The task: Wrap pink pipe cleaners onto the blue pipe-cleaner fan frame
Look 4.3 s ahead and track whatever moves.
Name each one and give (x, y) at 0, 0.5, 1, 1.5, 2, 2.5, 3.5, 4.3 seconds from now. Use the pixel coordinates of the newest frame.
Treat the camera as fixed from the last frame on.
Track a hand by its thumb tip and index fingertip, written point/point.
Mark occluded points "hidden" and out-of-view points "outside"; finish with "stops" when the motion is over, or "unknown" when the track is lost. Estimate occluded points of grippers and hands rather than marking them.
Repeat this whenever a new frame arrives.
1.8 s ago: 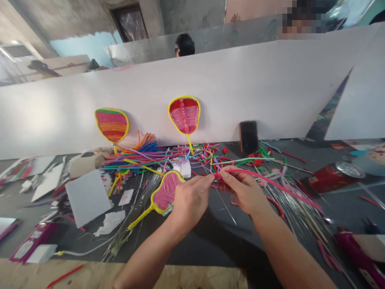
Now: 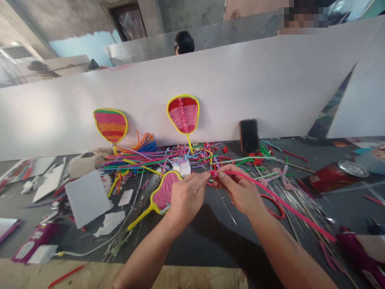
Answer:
blue pipe-cleaner and wire fan frame: (209, 180) (211, 181) (205, 212) (208, 217) (209, 220) (211, 220) (212, 220) (207, 212)
long pink pipe cleaner: (268, 191) (260, 181) (267, 180) (275, 178) (261, 160) (242, 158) (246, 158) (221, 163)
left hand: (204, 179)/(213, 176) (206, 181)/(214, 179) (214, 185)/(223, 175) (217, 182)/(221, 181) (216, 184)/(219, 186) (219, 196)/(218, 181) (222, 190)/(216, 187) (207, 177)/(203, 172)
right hand: (219, 173)/(218, 175) (217, 172)/(218, 177) (223, 177)/(224, 180) (224, 174)/(222, 179) (218, 177)/(218, 181) (218, 173)/(220, 179) (217, 172)/(219, 178) (232, 163)/(228, 165)

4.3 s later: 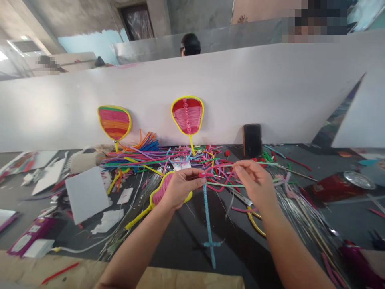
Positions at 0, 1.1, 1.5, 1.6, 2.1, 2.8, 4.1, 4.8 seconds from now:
blue pipe-cleaner and wire fan frame: (208, 216) (206, 225) (207, 231) (204, 230) (203, 227) (203, 231) (194, 222) (202, 212)
long pink pipe cleaner: (224, 166) (222, 183) (240, 195) (238, 182) (234, 174) (245, 217) (196, 216) (208, 208)
left hand: (209, 180)/(205, 174) (220, 192)/(218, 186) (222, 201)/(221, 193) (220, 200)/(218, 193) (213, 193)/(211, 187) (215, 196)/(214, 193) (197, 221)/(194, 208) (201, 240)/(202, 207)
right hand: (235, 167)/(232, 168) (229, 179)/(223, 179) (226, 174)/(226, 174) (234, 171)/(231, 166) (248, 175)/(241, 168) (214, 186)/(216, 192) (209, 220)/(198, 225) (218, 211)/(211, 211)

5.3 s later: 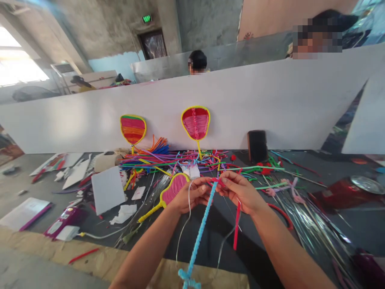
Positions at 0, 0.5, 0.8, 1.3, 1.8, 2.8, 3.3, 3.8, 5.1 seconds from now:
blue pipe-cleaner and wire fan frame: (203, 224) (201, 209) (203, 213) (204, 212) (209, 216) (207, 211) (206, 210) (207, 211) (208, 214)
long pink pipe cleaner: (238, 209) (235, 198) (229, 196) (231, 193) (228, 195) (232, 190) stops
left hand: (207, 184)/(211, 178) (216, 176)/(216, 175) (216, 176)/(215, 179) (218, 180)/(218, 188) (219, 180)/(220, 188) stops

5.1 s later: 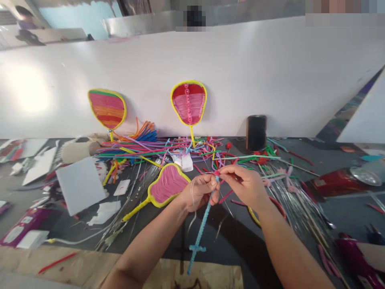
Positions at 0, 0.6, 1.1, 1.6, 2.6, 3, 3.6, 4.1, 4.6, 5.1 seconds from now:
blue pipe-cleaner and wire fan frame: (205, 218) (196, 211) (196, 213) (195, 212) (194, 213) (194, 213) (194, 213) (195, 213) (194, 214) (198, 215)
long pink pipe cleaner: (230, 190) (236, 196) (237, 202) (241, 197) (241, 198) (241, 199) (242, 200) (243, 200) (244, 200) (237, 191)
left hand: (219, 180)/(217, 188) (221, 183)/(218, 192) (222, 186)/(216, 194) (220, 183)/(215, 191) (220, 181)/(217, 190) (220, 182)/(215, 190) (220, 181)/(215, 190) (220, 181)/(215, 189) (220, 181)/(217, 190) (215, 173)/(213, 183)
right hand: (222, 174)/(219, 174) (222, 179)/(223, 184) (219, 181)/(222, 187) (220, 179)/(221, 184) (220, 179)/(222, 183) (221, 176)/(222, 183) (219, 177)/(220, 182) (220, 176)/(220, 182) (221, 178)/(222, 182) (225, 168)/(219, 164)

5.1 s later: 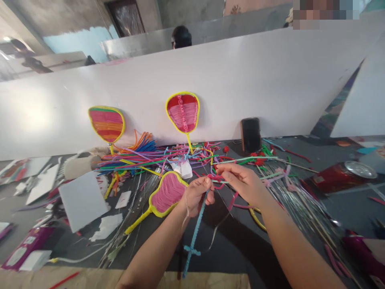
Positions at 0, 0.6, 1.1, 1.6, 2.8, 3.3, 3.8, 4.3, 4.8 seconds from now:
blue pipe-cleaner and wire fan frame: (199, 222) (196, 224) (195, 222) (195, 221) (207, 223) (203, 225) (204, 230) (209, 230) (208, 228)
long pink pipe cleaner: (234, 195) (234, 200) (228, 208) (233, 218) (234, 216) (237, 224) (214, 188) (214, 187) (223, 195)
left hand: (211, 178)/(212, 189) (215, 183)/(214, 180) (212, 182)/(210, 180) (209, 181)/(207, 178) (194, 166)/(201, 169) (209, 177)/(210, 181) (206, 179)/(208, 181) (206, 183)/(213, 183) (203, 184)/(210, 187)
right hand: (221, 173)/(215, 169) (217, 179)/(217, 186) (216, 177)/(216, 183) (212, 182)/(211, 192) (215, 183)/(214, 184) (214, 186)/(213, 185) (216, 192)/(217, 199) (215, 191)/(210, 194) (212, 194)/(207, 177)

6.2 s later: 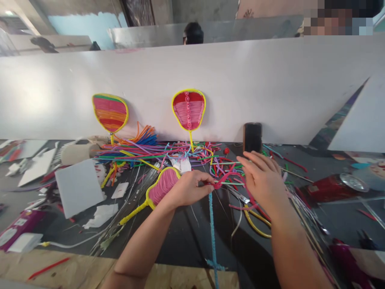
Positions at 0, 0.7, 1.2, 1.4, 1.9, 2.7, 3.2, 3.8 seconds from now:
blue pipe-cleaner and wire fan frame: (212, 229) (216, 230) (212, 225) (209, 224) (206, 221) (206, 224) (213, 230) (208, 221)
long pink pipe cleaner: (230, 170) (234, 194) (246, 215) (243, 215) (232, 213) (218, 204) (253, 176) (233, 171)
left hand: (212, 187)/(216, 186) (217, 191)/(219, 188) (216, 183)/(217, 185) (214, 185)/(217, 180) (209, 178)/(210, 181) (207, 179)/(210, 181) (216, 189)/(221, 193) (214, 180)/(215, 182)
right hand: (246, 167)/(236, 160) (224, 183)/(218, 184) (218, 186)/(219, 197) (217, 185)/(218, 196) (226, 175)/(219, 173) (216, 195)/(208, 188) (231, 174)/(223, 176) (213, 182)/(214, 192)

